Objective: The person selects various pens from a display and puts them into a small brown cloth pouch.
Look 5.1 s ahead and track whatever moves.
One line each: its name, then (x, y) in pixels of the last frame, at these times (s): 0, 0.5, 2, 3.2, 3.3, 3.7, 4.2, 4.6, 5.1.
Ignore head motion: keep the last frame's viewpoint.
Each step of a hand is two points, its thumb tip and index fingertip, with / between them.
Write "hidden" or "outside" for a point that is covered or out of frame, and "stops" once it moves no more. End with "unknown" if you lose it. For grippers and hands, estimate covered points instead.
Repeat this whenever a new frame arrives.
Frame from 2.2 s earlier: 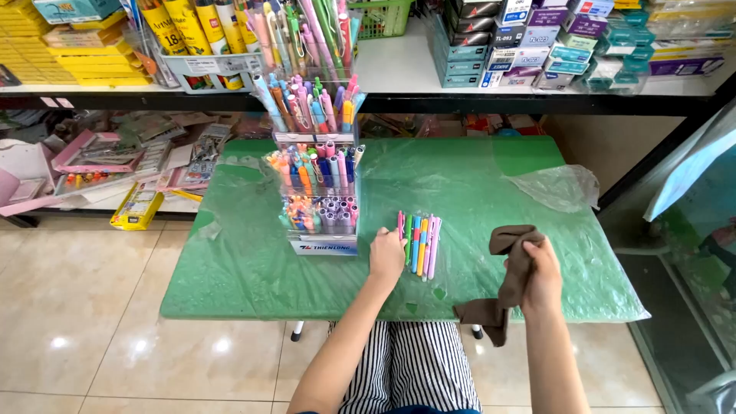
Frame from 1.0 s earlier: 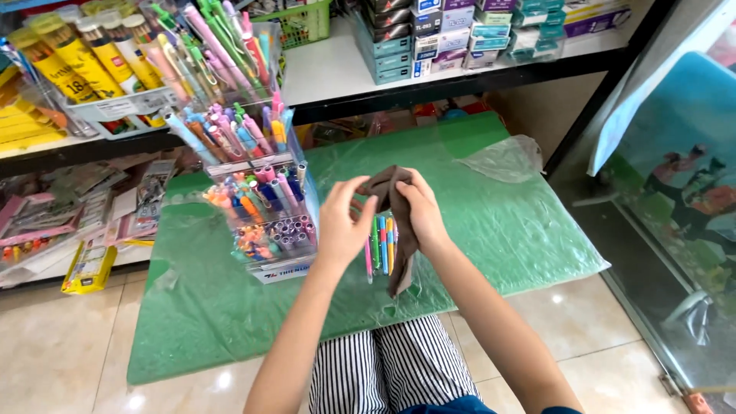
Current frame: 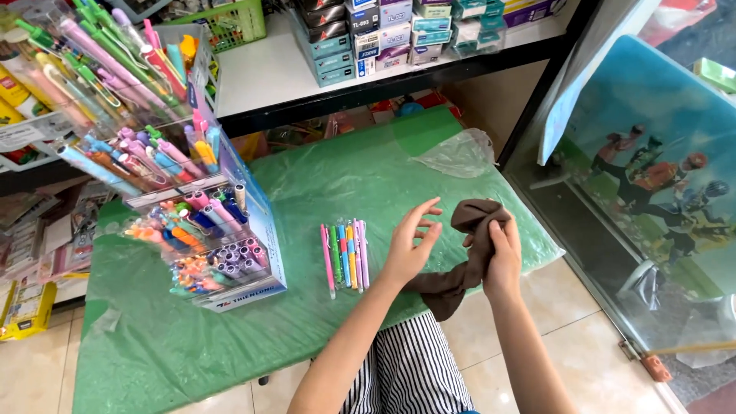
brown cloth pouch: (471, 259) (467, 257) (292, 195) (401, 222) (410, 241) (460, 252) (442, 267) (452, 270) (425, 277)
yellow and blue wrapped pen: (207, 156) (207, 156) hidden (366, 191) (386, 210) (430, 247) (431, 272) (438, 271) (433, 245)
left hand: (438, 226)/(436, 199) (433, 227)/(431, 200) (250, 179)/(206, 141) (360, 228)/(342, 195) (383, 241)/(372, 218) (418, 269)/(416, 268) (430, 279)/(426, 278) (431, 283)/(426, 279) (419, 269)/(422, 265)
right hand: (495, 223)/(488, 207) (489, 224)/(483, 205) (255, 159)/(267, 150) (387, 169)/(387, 170) (404, 192)/(402, 193) (512, 237)/(475, 220) (458, 235)/(450, 237) (475, 229)/(456, 239) (435, 247)/(425, 231)

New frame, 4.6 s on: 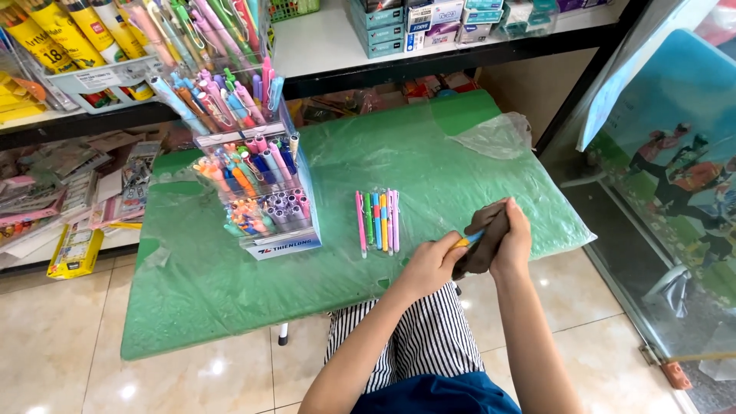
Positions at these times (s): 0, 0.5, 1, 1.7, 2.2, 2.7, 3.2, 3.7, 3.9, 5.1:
brown cloth pouch: (484, 239) (457, 243) (457, 242) (449, 248) (440, 255) (433, 258) (452, 222) (465, 239) (469, 235) (348, 169)
yellow and blue wrapped pen: (470, 239) (468, 214) (472, 209) (467, 196) (430, 200) (416, 200) (443, 229) (443, 234) (416, 215) (396, 244)
left hand: (463, 248)/(458, 245) (453, 235)/(454, 233) (454, 233)/(456, 235) (445, 228)/(438, 204) (429, 194)/(435, 193) (424, 208)/(430, 212) (443, 237)/(440, 237) (438, 246)/(436, 238) (419, 226)/(410, 220) (280, 155)/(238, 121)
right hand: (510, 201)/(490, 210) (470, 215)/(460, 201) (474, 209)/(461, 204) (464, 208)/(450, 207) (437, 226)/(432, 227) (427, 246)/(430, 222) (472, 202)/(465, 183) (483, 197)/(471, 207) (489, 213)/(479, 203) (317, 144)/(333, 125)

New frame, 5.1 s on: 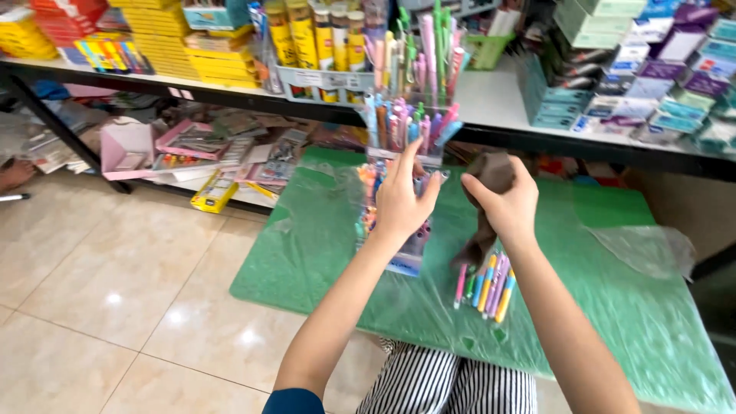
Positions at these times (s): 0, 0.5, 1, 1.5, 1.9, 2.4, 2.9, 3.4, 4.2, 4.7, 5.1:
brown cloth pouch: (486, 207) (448, 163) (494, 145) (527, 254) (494, 280) (505, 295) (493, 289) (494, 284) (501, 297) (483, 307) (490, 314)
lilac click pen: hidden (448, 106) (477, 110) (503, 214) (512, 247) (499, 277) (512, 260) (532, 241) (529, 234) (491, 239) (484, 241)
left hand: (437, 175)/(419, 138) (423, 153)/(418, 111) (457, 147)/(443, 109) (490, 234)/(489, 232) (489, 272)/(497, 257) (498, 281)/(494, 279) (493, 275)/(495, 280) (490, 274)/(496, 277) (490, 261)/(489, 247) (487, 231)/(496, 230) (494, 249)/(495, 246)
right hand: (468, 177)/(488, 165) (421, 131)/(440, 121) (485, 103)/(501, 97) (557, 219)/(550, 213) (516, 261)/(514, 242) (535, 249)/(519, 260) (536, 268)/(514, 259) (513, 258)/(501, 250) (526, 254)/(512, 262) (492, 280)/(494, 285) (495, 288)/(497, 287)

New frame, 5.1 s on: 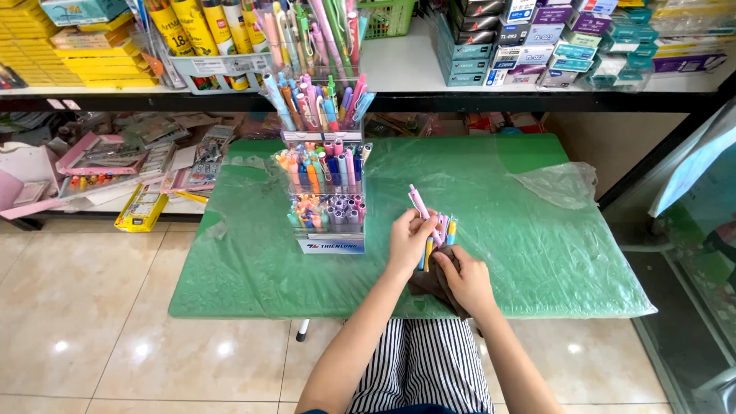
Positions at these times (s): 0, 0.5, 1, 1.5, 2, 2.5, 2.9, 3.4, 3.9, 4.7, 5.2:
brown cloth pouch: (438, 282) (457, 289) (459, 273) (447, 259) (443, 263) (444, 263) (440, 260) (427, 208) (407, 149) (440, 152) (421, 235)
lilac click pen: (423, 213) (415, 208) (435, 241) hidden hidden hidden hidden (431, 251) stops
pink click pen: (354, 100) (354, 100) (354, 100) (354, 100) (354, 100) (354, 100) (354, 100) (354, 100) (357, 97) (361, 92) (423, 185)
left hand: (434, 219)/(434, 215) (423, 215)/(418, 218) (440, 222)/(432, 219) (455, 233)/(452, 207) (451, 238)/(449, 210) (450, 239)/(448, 211) (444, 233)/(441, 204) (417, 167)/(420, 148) (373, 89)/(367, 76) (384, 79)/(380, 70) (430, 168)/(428, 158)
right hand: (438, 256)/(441, 255) (467, 257)/(471, 249) (470, 239)/(474, 226) (522, 265)/(518, 233) unknown

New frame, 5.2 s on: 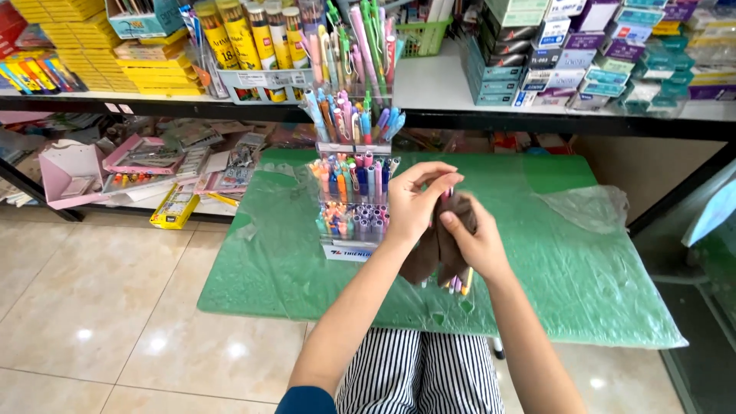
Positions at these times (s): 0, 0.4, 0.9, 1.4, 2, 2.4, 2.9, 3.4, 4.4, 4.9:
brown cloth pouch: (442, 244) (451, 263) (460, 271) (472, 289) (489, 240) (483, 252) (492, 269) (474, 266) (471, 277) (476, 294)
pink click pen: (446, 195) (446, 222) (454, 207) (428, 204) (468, 240) (477, 246) (476, 252) (478, 234) (470, 236) (465, 232)
left hand: (454, 180)/(453, 169) (443, 200)/(442, 193) (456, 222)/(465, 225) (429, 214)/(440, 219) (467, 242)/(467, 248) (470, 250)/(471, 267) (469, 252)/(463, 271) (465, 247)/(467, 266) (471, 224)/(470, 218) (467, 229)/(469, 230)
right hand: (446, 215)/(448, 197) (444, 239)/(447, 227) (456, 247)/(458, 235) (473, 259)/(474, 250) (494, 218)/(494, 220) (521, 219)/(509, 211) (506, 223)/(495, 234) (489, 237)/(485, 228) (473, 252)/(477, 242) (481, 269)/(486, 270)

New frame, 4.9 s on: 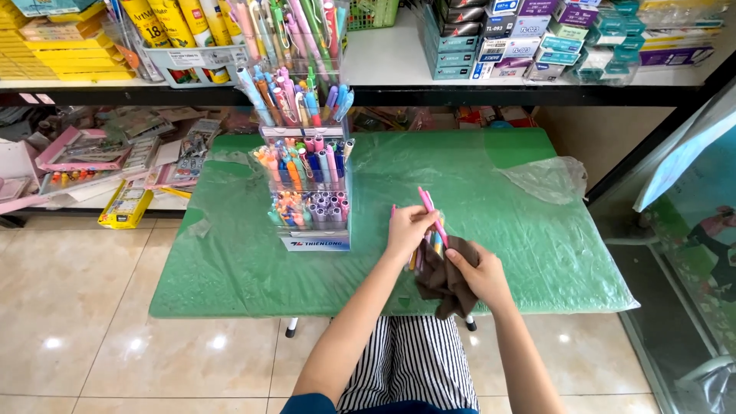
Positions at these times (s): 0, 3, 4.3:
brown cloth pouch: (447, 278) hidden (434, 244)
light blue pen: (344, 107) (366, 107) (431, 183)
left hand: (436, 213)/(437, 213) (368, 111)/(363, 101) (429, 163)/(430, 153)

